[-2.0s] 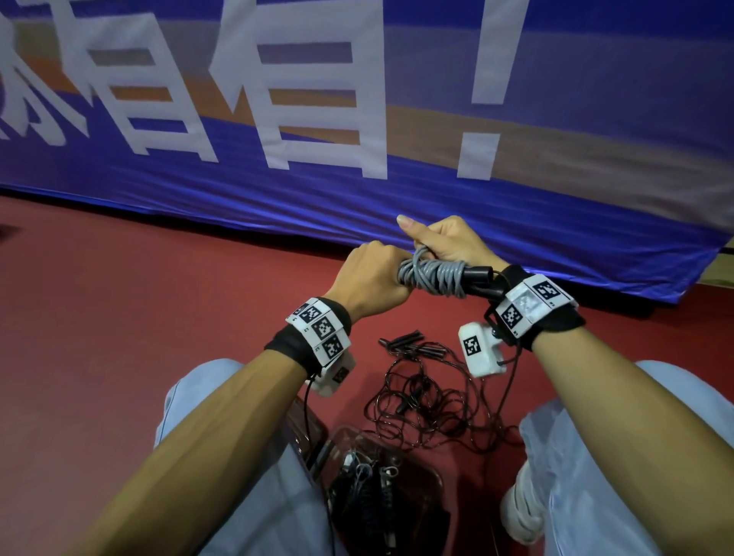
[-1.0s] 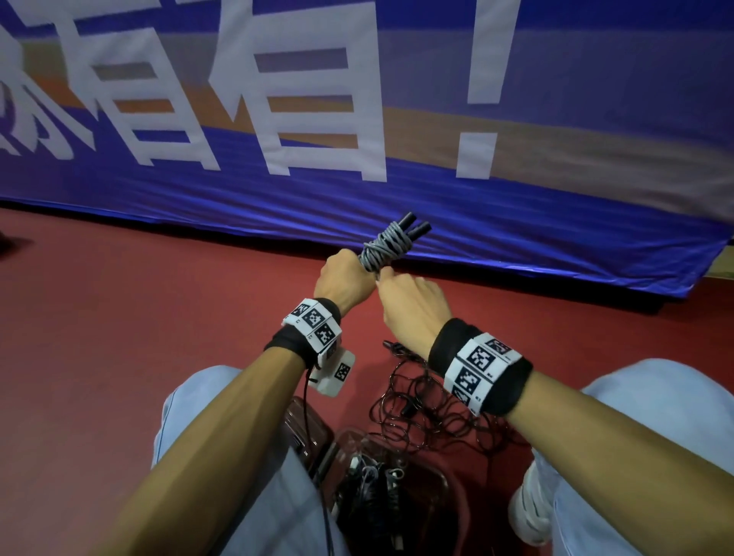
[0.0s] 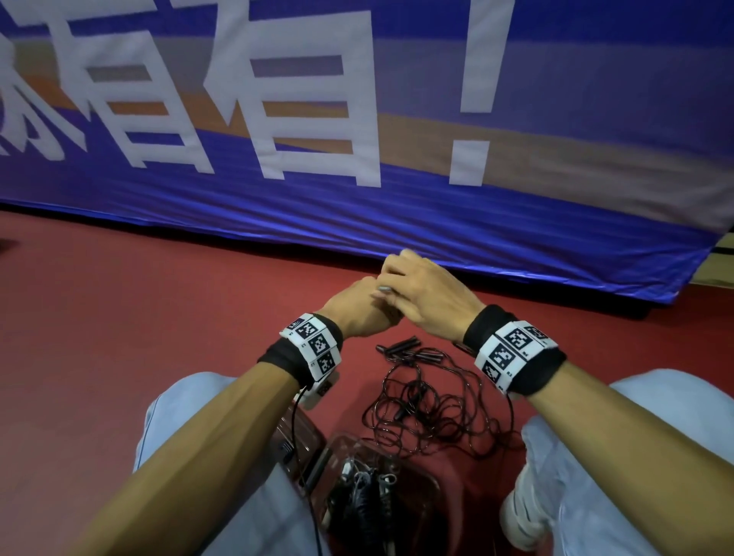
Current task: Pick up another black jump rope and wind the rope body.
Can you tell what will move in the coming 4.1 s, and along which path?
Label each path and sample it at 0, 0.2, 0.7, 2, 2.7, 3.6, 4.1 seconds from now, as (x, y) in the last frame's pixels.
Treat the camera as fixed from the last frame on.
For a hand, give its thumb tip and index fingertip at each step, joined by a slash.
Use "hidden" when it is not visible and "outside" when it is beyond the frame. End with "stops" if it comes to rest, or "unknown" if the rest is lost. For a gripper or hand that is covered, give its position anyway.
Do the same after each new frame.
jump rope with gray cord and black handles: (388, 291) (390, 298) (404, 291) (408, 308) (411, 303) (400, 288) (398, 281)
left hand: (395, 307)/(390, 313) (390, 301)/(384, 304) (402, 300)/(399, 313) (383, 296)/(382, 322) (401, 275)/(390, 302) (384, 279)/(385, 287) (378, 270)/(376, 272)
right hand: (376, 291)/(382, 291) (375, 283)/(382, 283) (386, 272)/(396, 275) (387, 282)/(400, 282) (389, 292)/(404, 283) (390, 275)/(390, 277) (395, 260)/(392, 270)

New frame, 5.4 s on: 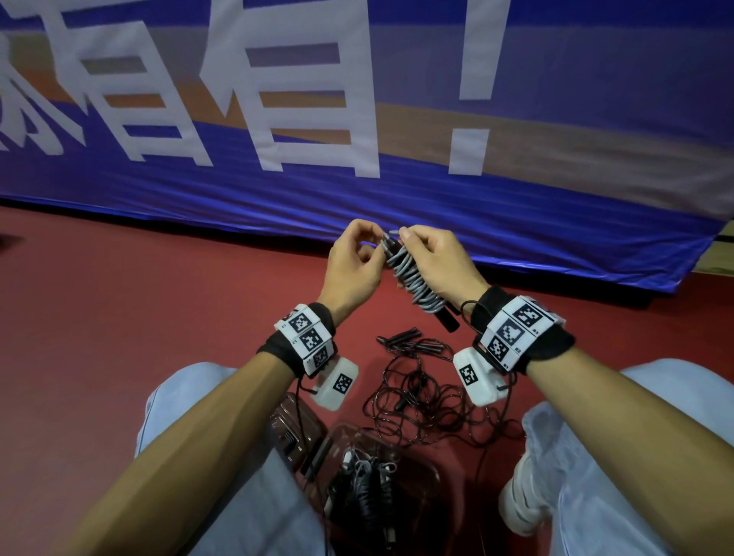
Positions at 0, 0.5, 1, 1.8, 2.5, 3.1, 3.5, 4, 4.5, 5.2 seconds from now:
jump rope with gray cord and black handles: (415, 280) (412, 273) (411, 272) (423, 286) (422, 296) (428, 290) (428, 300) (401, 260) (404, 247) (403, 255)
left hand: (382, 246)/(382, 238) (380, 240)/(386, 227) (381, 235)/(381, 242) (389, 258)/(399, 251) (392, 264)/(391, 263) (396, 261)/(393, 287) (394, 258)/(396, 271) (393, 241)/(384, 266) (389, 232)/(390, 247) (396, 231)/(386, 250)
right hand: (402, 229)/(401, 255) (402, 224)/(407, 256) (404, 226)/(401, 239) (405, 245)/(409, 244) (401, 256)/(393, 255) (396, 229)/(385, 267) (393, 284)/(394, 262) (382, 270)/(385, 261) (391, 256)/(388, 231) (388, 265)/(375, 231)

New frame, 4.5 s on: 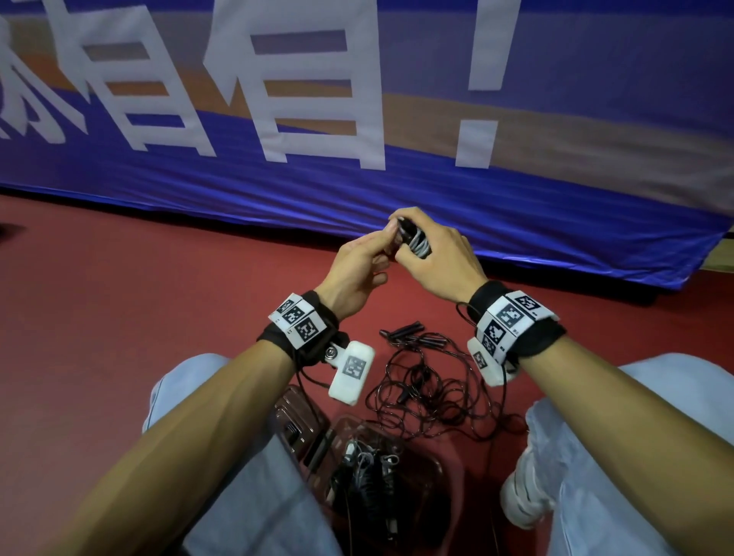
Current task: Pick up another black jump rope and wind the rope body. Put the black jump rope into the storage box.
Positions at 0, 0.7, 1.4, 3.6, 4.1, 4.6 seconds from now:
jump rope with gray cord and black handles: (414, 238) (412, 247) (410, 265) (397, 502) (404, 506) (404, 487)
left hand: (397, 223)/(399, 240) (405, 223)/(394, 243) (401, 251)/(386, 260) (396, 482)/(386, 486) (393, 478)/(394, 478) (380, 420)/(379, 434)
right hand: (400, 248)/(397, 223) (396, 257)/(383, 223) (403, 282)/(394, 253) unknown

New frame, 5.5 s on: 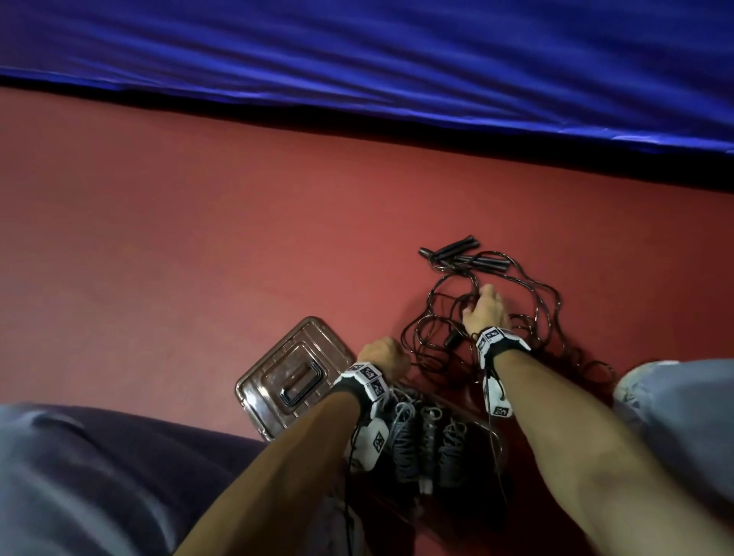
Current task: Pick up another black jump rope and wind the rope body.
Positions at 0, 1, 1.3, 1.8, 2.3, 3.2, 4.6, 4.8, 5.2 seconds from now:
black jump rope: (493, 292) (478, 273) (509, 271) (553, 183) (516, 78) outside (484, 157) (493, 159) (497, 138)
left hand: (405, 355)/(402, 364) (401, 329)/(398, 332) (407, 319)/(402, 316) (498, 247)/(479, 177) (490, 96)/(468, 84) (523, 54)/(492, 100) (484, 127)/(423, 154) (468, 105)/(410, 142) (462, 107)/(416, 146)
right hand: (470, 310)/(478, 299) (488, 287)/(495, 277) (494, 292)/(523, 275) (515, 207)/(615, 194) (492, 115)/(560, 147) outside (434, 212)/(512, 220) (429, 127)/(474, 201) outside/(481, 189)

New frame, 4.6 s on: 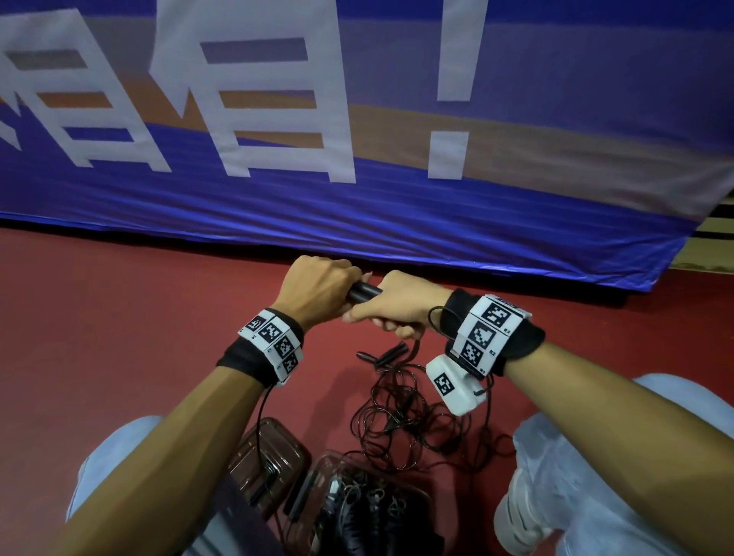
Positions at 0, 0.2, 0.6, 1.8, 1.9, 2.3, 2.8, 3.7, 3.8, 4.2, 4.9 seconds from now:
black jump rope: (365, 293) (368, 294) (371, 285) (383, 295) (383, 284) (360, 246) (360, 288) (376, 332) stops
left hand: (366, 279)/(340, 290) (359, 270)/(333, 285) (358, 269)/(336, 287) (362, 288)/(346, 298) (365, 280)/(347, 295) (356, 263)/(337, 280) (353, 301)/(341, 304) (362, 333)/(346, 327) (363, 328)/(345, 324) (369, 323)/(347, 319) (361, 320)/(344, 319)
right hand: (343, 319)/(376, 321) (336, 284)/(359, 313) (394, 227)/(364, 308) (366, 271)/(389, 285) (371, 267)/(386, 285) (361, 260)/(373, 286) (362, 310)/(371, 309) (359, 340)/(377, 329) (361, 336)/(375, 326) (360, 317)/(391, 319) (359, 312)/(394, 325)

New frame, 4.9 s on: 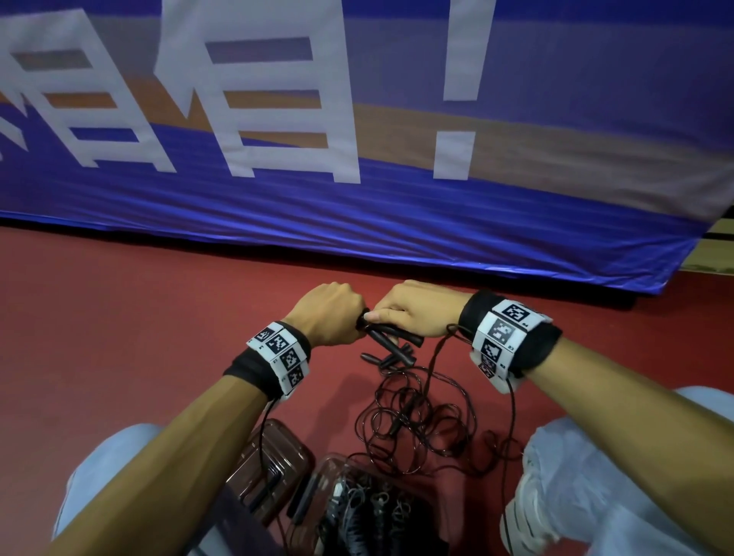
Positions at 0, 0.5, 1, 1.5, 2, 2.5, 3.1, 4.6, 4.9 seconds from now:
black jump rope: (381, 331) (388, 329) (383, 290) (348, 252) (365, 280) (385, 324) (376, 328) (364, 288) (366, 312)
left hand: (367, 323)/(350, 322) (366, 323)/(359, 325) (363, 288)/(345, 301) (345, 282)/(343, 290) (361, 296)/(344, 302) (358, 317)/(351, 316) (354, 318)/(353, 306) (353, 306)/(339, 308) (353, 320)/(343, 316)
right hand: (365, 315)/(401, 328) (370, 310)/(399, 304) (364, 267)/(387, 295) (359, 278)/(354, 297) (374, 306)/(374, 312) (366, 327)/(398, 308) (356, 318)/(381, 335) (370, 316)/(369, 323) (365, 317)/(386, 308)

